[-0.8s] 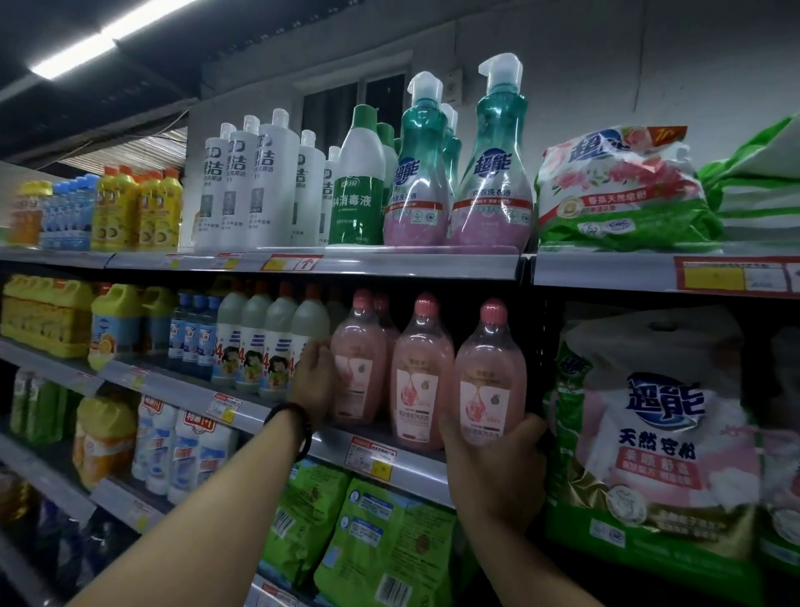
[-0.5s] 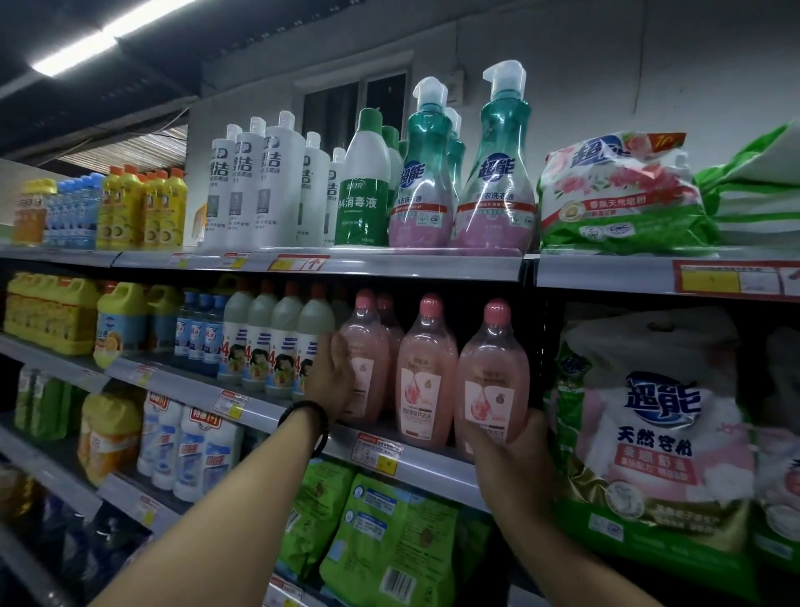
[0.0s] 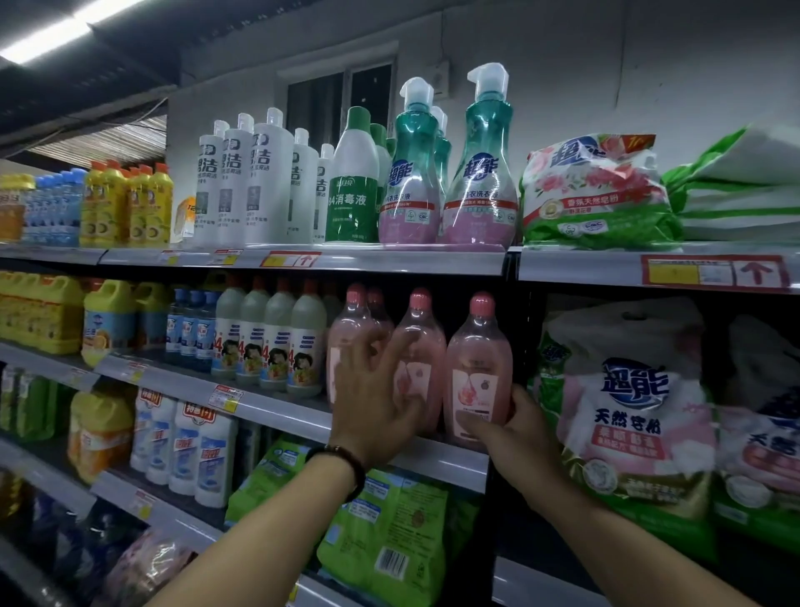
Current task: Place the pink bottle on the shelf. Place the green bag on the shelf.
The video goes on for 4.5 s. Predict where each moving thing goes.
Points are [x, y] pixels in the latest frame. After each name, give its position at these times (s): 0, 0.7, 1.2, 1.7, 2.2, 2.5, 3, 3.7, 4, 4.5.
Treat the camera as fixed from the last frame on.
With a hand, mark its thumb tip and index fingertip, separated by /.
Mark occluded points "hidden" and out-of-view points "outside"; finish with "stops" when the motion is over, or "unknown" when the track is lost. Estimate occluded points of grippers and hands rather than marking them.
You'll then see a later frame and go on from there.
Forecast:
pink bottle: [479, 372] [463, 367] stops
green detergent bag: [385, 538] [385, 538] [385, 538] [385, 538] [382, 536] [386, 598] outside outside outside [397, 535]
left hand: [419, 391]/[412, 334] [416, 402]/[423, 341] [420, 494]/[407, 440] outside/[398, 572] outside/[389, 576] outside/[350, 578] outside outside outside [396, 585]/[354, 531]
right hand: [458, 420]/[479, 398] [442, 416]/[466, 396] [450, 478]/[469, 462] [411, 590]/[432, 579] [401, 553]/[413, 571] [377, 576]/[383, 600] outside outside outside/[387, 605] [409, 531]/[422, 510]

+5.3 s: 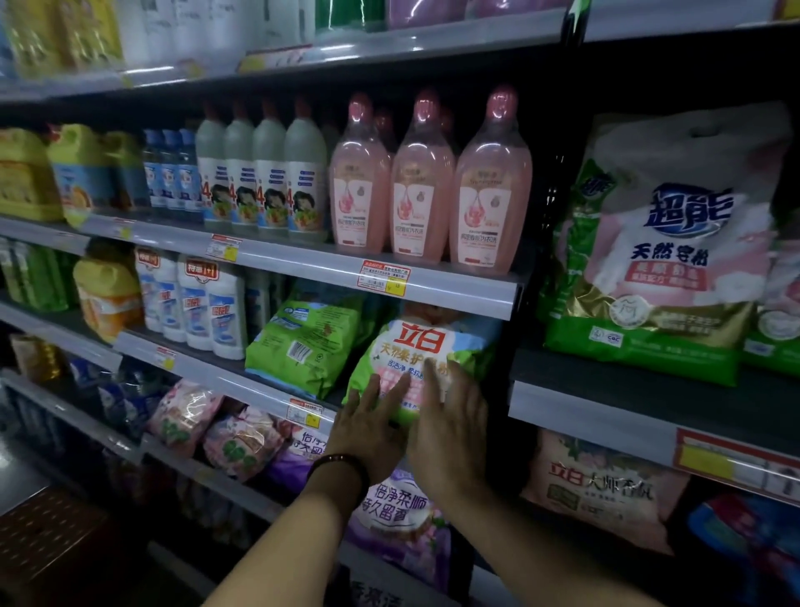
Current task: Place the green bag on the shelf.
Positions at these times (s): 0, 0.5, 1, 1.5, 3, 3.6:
green detergent bag: [419, 363] [423, 362] [420, 362] [421, 366] [438, 368] [438, 368]
green detergent bag: [304, 342] [304, 342] [306, 331] [289, 369] [280, 397] [303, 342]
left hand: [402, 422]/[405, 374] [343, 374]/[321, 337] [304, 358]/[308, 325] [234, 363]/[246, 347] [249, 422]/[229, 377] [313, 374]/[301, 332]
right hand: [420, 422]/[435, 364] [382, 441]/[396, 369] [379, 442]/[393, 370] [381, 458]/[396, 419] [315, 399]/[332, 383] [333, 335]/[352, 327]

